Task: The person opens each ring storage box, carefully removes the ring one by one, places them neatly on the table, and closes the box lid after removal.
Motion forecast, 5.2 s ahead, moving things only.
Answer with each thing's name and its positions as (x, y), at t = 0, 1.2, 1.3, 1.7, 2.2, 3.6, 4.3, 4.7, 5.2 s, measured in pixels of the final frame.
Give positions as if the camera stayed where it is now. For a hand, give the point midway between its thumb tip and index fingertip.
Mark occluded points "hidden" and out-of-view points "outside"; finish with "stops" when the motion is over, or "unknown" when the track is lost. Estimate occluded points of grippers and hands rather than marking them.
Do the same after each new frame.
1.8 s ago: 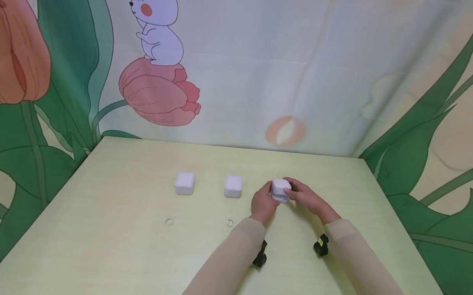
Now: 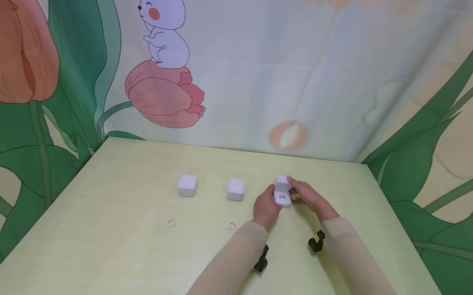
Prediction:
right hand: (276, 179) (283, 175) (285, 174) (289, 173) (286, 179) (275, 190) stops

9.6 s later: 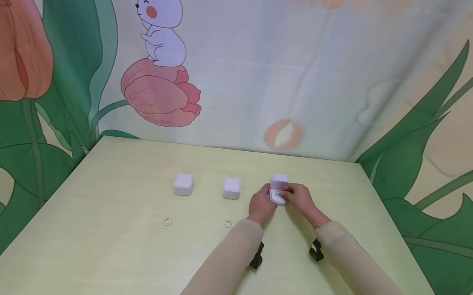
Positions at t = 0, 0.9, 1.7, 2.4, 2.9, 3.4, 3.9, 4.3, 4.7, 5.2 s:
silver ring: (278, 193) (279, 191) (281, 188) (283, 186) (285, 187) (288, 190) (288, 196) (287, 201) (285, 207) (284, 213)
right hand: (272, 188) (272, 186) (273, 183) (275, 181) (277, 182) (279, 185) (279, 190) (278, 194) (277, 200) (276, 205)

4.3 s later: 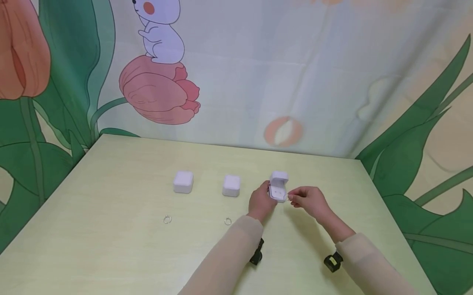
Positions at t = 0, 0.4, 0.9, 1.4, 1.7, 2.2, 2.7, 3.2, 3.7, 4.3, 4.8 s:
silver ring: (287, 198) (285, 204) (284, 210) (283, 218) (283, 221) stops
right hand: (278, 191) (277, 198) (276, 202) (275, 208) (275, 211) (273, 213) stops

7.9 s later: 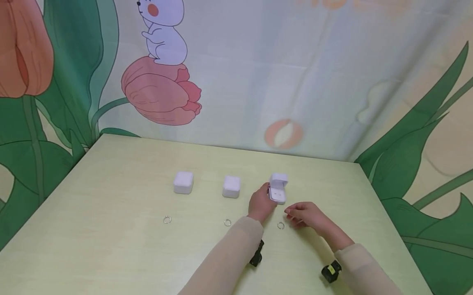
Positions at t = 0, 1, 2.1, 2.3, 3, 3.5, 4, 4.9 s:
right hand: (275, 206) (281, 185) (285, 167) (284, 167) (280, 166) (276, 170) (274, 172) (274, 174)

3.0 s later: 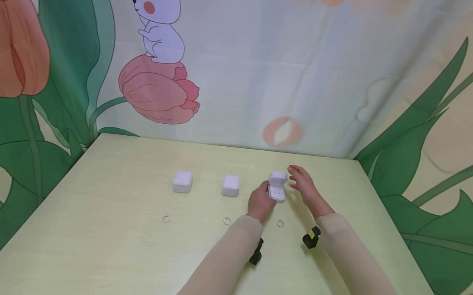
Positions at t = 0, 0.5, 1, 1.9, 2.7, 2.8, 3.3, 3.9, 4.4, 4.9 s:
right hand: (279, 164) (275, 168) (273, 170) (273, 173) (272, 175) (272, 175) (272, 176) (272, 177) (272, 179) (272, 182)

